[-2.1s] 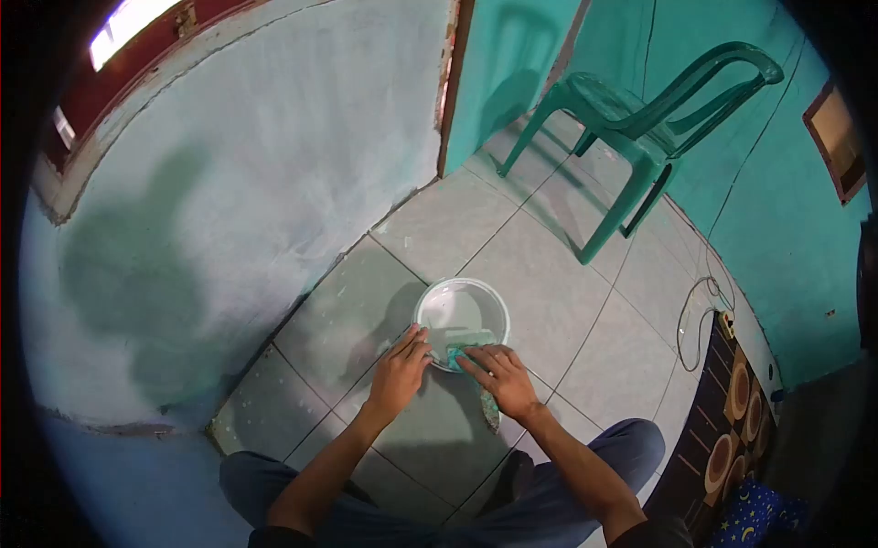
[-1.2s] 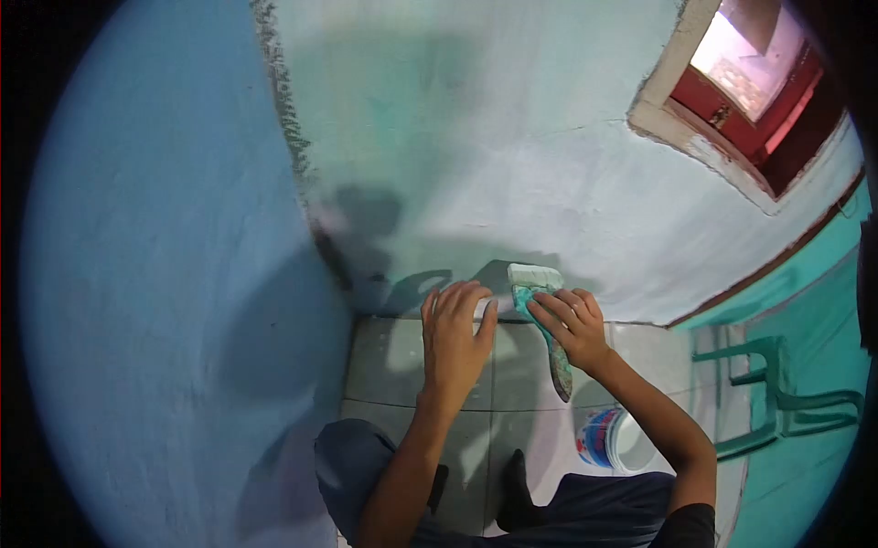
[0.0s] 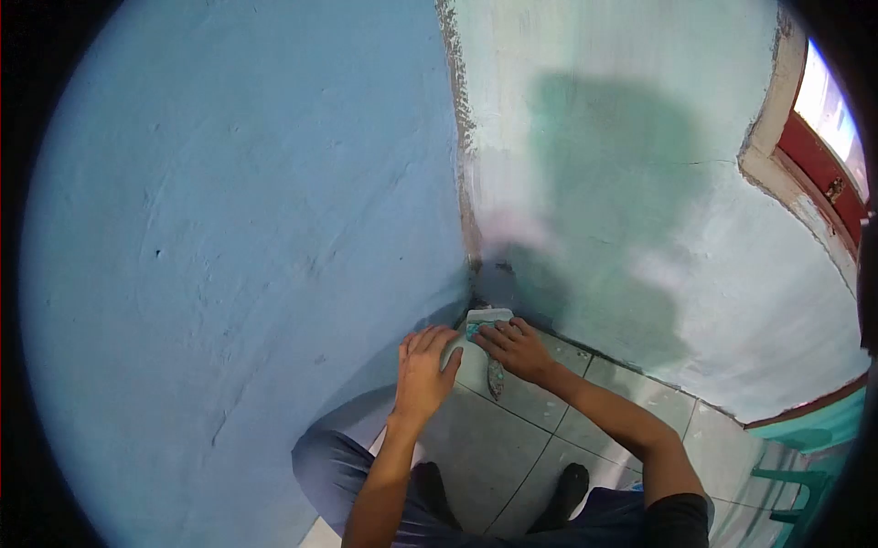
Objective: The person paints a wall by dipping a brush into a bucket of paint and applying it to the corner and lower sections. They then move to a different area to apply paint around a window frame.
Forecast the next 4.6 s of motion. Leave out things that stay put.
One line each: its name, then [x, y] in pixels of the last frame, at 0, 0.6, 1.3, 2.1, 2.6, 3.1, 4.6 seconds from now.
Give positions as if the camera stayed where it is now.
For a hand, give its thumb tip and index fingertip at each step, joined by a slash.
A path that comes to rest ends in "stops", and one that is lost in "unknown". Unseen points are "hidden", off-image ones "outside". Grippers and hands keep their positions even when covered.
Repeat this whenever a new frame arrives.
wide paintbrush with teal head: [490, 342] [486, 330] [485, 330] [481, 291] [483, 298] [482, 315] [471, 287]
left hand: [456, 347]/[451, 330] [483, 353]/[481, 331] [467, 348]/[467, 330] [437, 323]/[440, 302] [444, 324]/[447, 305] [443, 329]/[444, 309] [427, 327]/[429, 301]
right hand: [494, 348]/[475, 332] [489, 338]/[478, 318] [492, 335]/[477, 321] [477, 302]/[468, 292] [487, 300]/[472, 289] [481, 321]/[470, 309] [470, 291]/[459, 283]

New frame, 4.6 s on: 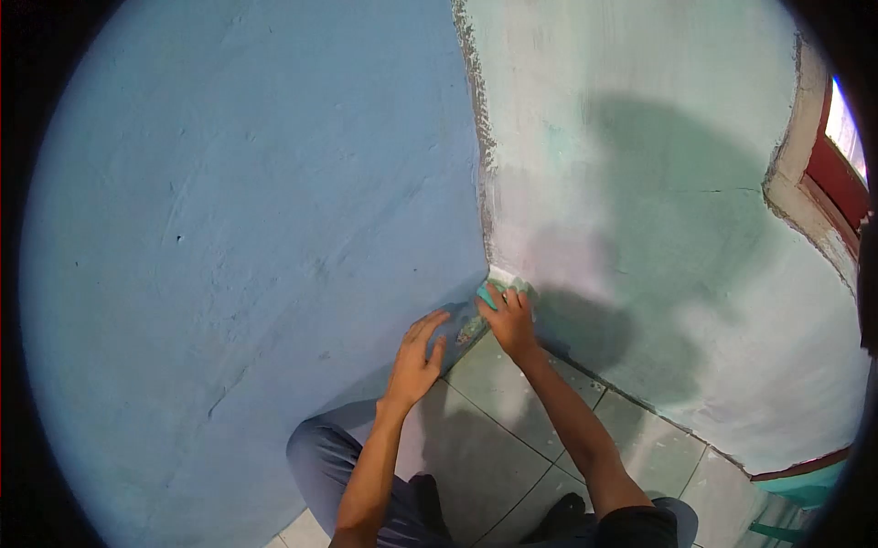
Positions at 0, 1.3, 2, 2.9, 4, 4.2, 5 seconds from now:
wide paintbrush with teal head: [492, 303] [491, 254] [485, 277] [487, 277] [491, 274] [506, 242] [507, 333]
left hand: [440, 338]/[445, 313] [391, 329]/[401, 287] [401, 327]/[408, 287] [413, 327]/[406, 287] unknown
right hand: [491, 307]/[481, 298] [484, 265]/[475, 256] [491, 280]/[473, 269] [498, 281]/[481, 261] [497, 277]/[476, 258] [510, 246]/[488, 223] [515, 331]/[500, 317]

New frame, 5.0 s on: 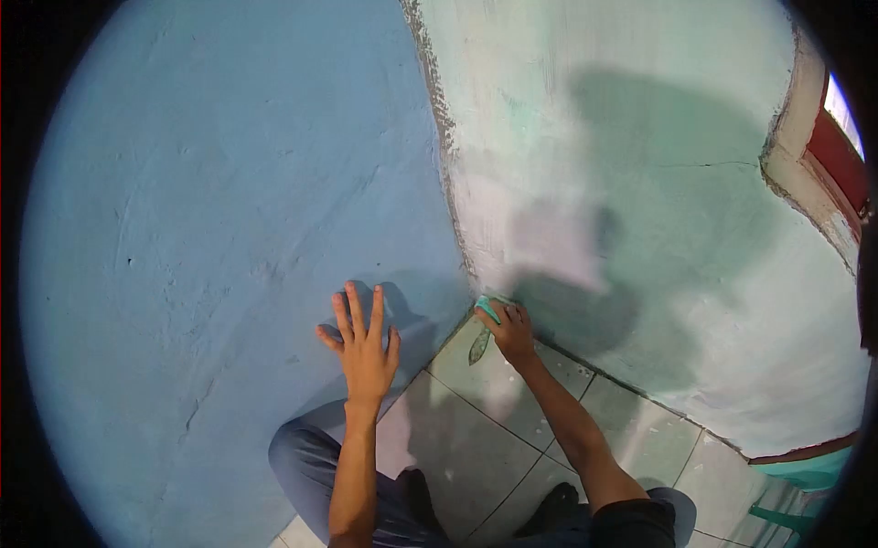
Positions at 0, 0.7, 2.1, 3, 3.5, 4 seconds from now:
wide paintbrush with teal head: [487, 321] [476, 315] [464, 286] [479, 309] [468, 283] [478, 317]
right hand: [495, 318]/[479, 304] [484, 319]/[468, 305] [463, 291]/[449, 282] [488, 314]/[472, 302] [474, 287]/[456, 277] [485, 324]/[469, 315]

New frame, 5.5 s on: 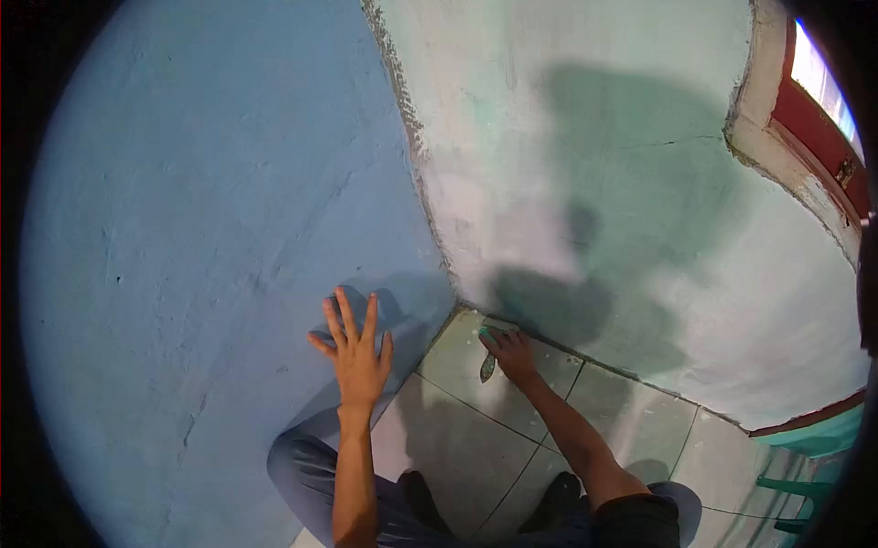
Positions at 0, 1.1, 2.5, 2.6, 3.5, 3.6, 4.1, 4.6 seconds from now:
wide paintbrush with teal head: [494, 344] [488, 315] [493, 336] [492, 337] [489, 319] [481, 320] [486, 328] [426, 218]
right hand: [499, 346]/[481, 331] [493, 312]/[472, 306] [498, 334]/[484, 322] [498, 337]/[483, 324] [491, 317]/[473, 308] [482, 318]/[464, 311] [497, 328]/[479, 315] [433, 225]/[403, 206]

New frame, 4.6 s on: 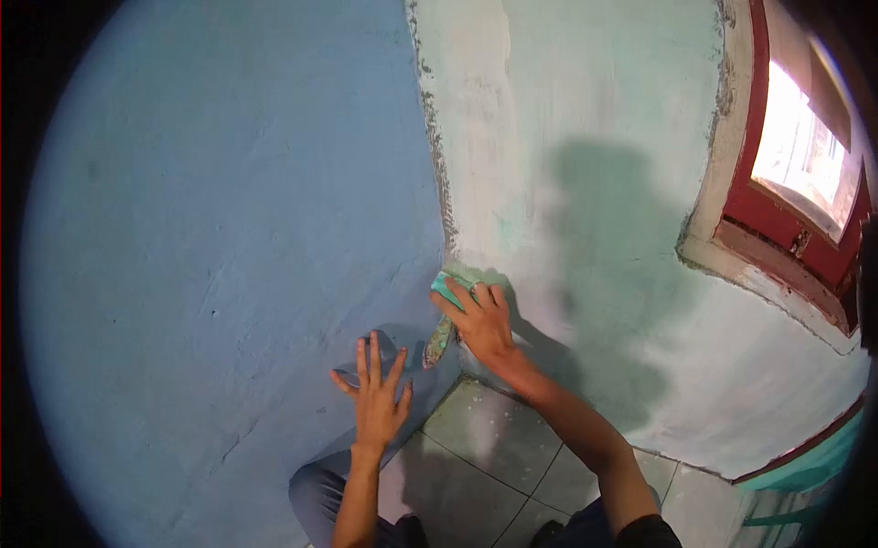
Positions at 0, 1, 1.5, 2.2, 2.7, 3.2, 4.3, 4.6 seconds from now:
wide paintbrush with teal head: [454, 303] [452, 304] [465, 374] [469, 354] [462, 343] [469, 358] [472, 403] [497, 413]
right hand: [458, 308]/[438, 292] [459, 297]/[442, 278] [471, 362]/[460, 350] [473, 352]/[458, 339] [472, 343]/[456, 329] [469, 361]/[459, 351] [477, 401]/[465, 393] [498, 414]/[489, 405]

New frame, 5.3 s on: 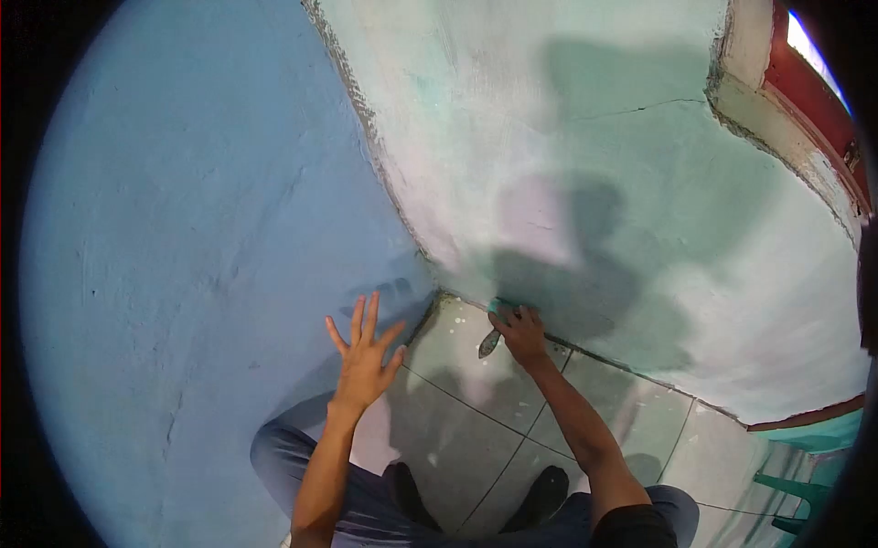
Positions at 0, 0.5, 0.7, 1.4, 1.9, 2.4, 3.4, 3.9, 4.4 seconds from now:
wide paintbrush with teal head: [501, 321] [489, 346] [495, 340] [504, 341] [492, 339] [486, 345] [447, 285] [333, 121] [408, 257]
right hand: [505, 324]/[492, 312] [488, 350]/[478, 344] [497, 341]/[486, 334] [504, 340]/[499, 334] [499, 338]/[493, 333] [491, 344]/[477, 339] [452, 289]/[435, 277] [339, 128]/[308, 110] [415, 261]/[400, 243]

